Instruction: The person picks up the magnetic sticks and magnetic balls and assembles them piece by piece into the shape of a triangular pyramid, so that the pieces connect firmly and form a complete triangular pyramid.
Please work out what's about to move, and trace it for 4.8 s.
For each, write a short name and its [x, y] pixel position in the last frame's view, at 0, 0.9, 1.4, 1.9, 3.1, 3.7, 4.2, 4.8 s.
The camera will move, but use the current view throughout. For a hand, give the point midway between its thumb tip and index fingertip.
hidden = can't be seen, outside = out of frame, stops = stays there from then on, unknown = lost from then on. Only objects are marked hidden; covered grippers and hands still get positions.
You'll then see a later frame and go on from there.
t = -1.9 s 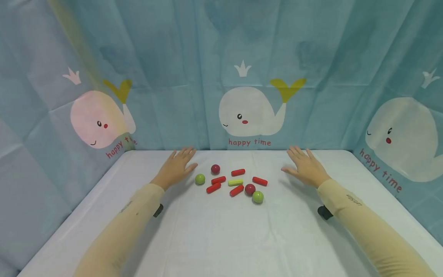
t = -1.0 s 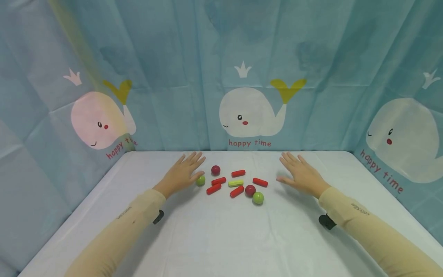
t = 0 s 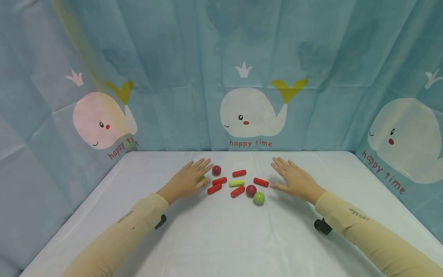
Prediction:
left hand: [206, 175] [213, 184] [214, 188] [212, 188] [208, 191] stops
right hand: [268, 176] [256, 182] [251, 184] [249, 183] [249, 188] [248, 189] [247, 187] [246, 183]

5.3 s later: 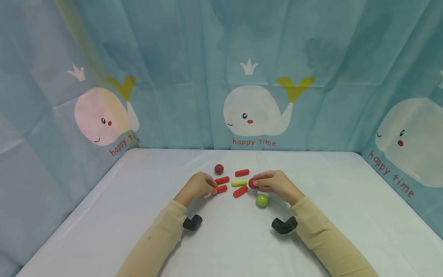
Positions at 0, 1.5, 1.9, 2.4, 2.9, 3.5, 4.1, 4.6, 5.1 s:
red magnetic stick: [220, 189] [234, 183] [236, 184] stops
left hand: [212, 192] [226, 184] [228, 185] [228, 185] [228, 183] [219, 175] [198, 167] [196, 172] [199, 176]

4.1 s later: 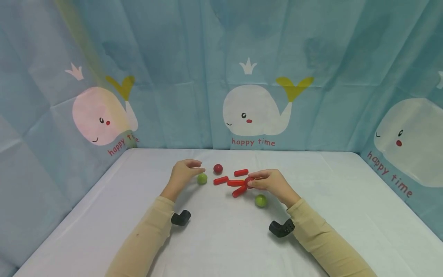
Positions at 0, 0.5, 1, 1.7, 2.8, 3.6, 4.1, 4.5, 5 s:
green magnetic ball: [202, 178] [202, 178] [203, 179] [203, 182] [205, 182] [209, 180] [213, 181] [216, 180] [219, 181]
left hand: [197, 167] [195, 172] [198, 176] [198, 181] [200, 181] [204, 180] [207, 182] [212, 180] [216, 182]

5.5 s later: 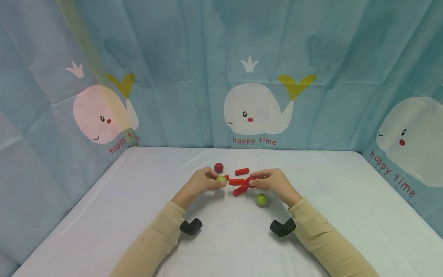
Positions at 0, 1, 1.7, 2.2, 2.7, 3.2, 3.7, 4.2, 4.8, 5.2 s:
red magnetic stick: [237, 182] [237, 183] [237, 183] [238, 185] [239, 185] [238, 185] [241, 188] [243, 190] [247, 184] [250, 179]
red magnetic ball: [251, 182] [251, 184] [251, 186] [251, 190] [252, 192] [252, 192] [255, 196] [256, 199] [259, 193] [262, 190]
green magnetic ball: [221, 182] [223, 182] [223, 180] [224, 180] [225, 180] [226, 180] [229, 182] [232, 183] [237, 175] [240, 171]
left hand: [218, 181] [221, 182] [222, 180] [223, 180] [224, 180] [224, 179] [228, 181] [230, 182] [228, 181] [231, 185]
right hand: [246, 179] [245, 182] [243, 184] [240, 188] [241, 189] [240, 188] [240, 189] [239, 189] [243, 183] [246, 179]

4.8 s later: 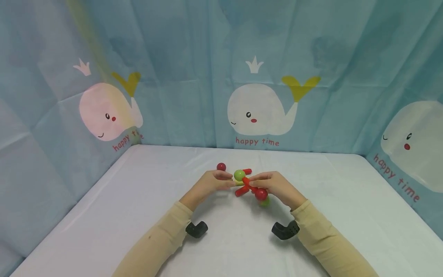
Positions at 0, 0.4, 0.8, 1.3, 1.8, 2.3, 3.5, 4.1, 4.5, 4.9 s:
red magnetic stick: [242, 191] [242, 191] [242, 191] [243, 191] [237, 198] [232, 198] [229, 183] stops
left hand: [230, 180] [233, 185] [236, 189] [236, 192] [229, 200] [223, 201] [221, 187] stops

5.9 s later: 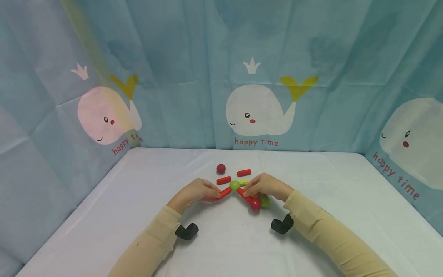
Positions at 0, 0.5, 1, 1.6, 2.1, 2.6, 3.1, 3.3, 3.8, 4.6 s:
red magnetic stick: [224, 180] [224, 180] [224, 180] [224, 180] [224, 180] [224, 180] [224, 180] [224, 180] [219, 185] [213, 195]
left hand: [216, 196] [217, 199] [217, 200] [213, 194] [210, 182] [214, 180] [216, 181] [215, 181] [210, 187] [202, 196]
right hand: [239, 194] [240, 197] [240, 197] [250, 196] [259, 197] [262, 195] [264, 187] [263, 187] [257, 195] [252, 203]

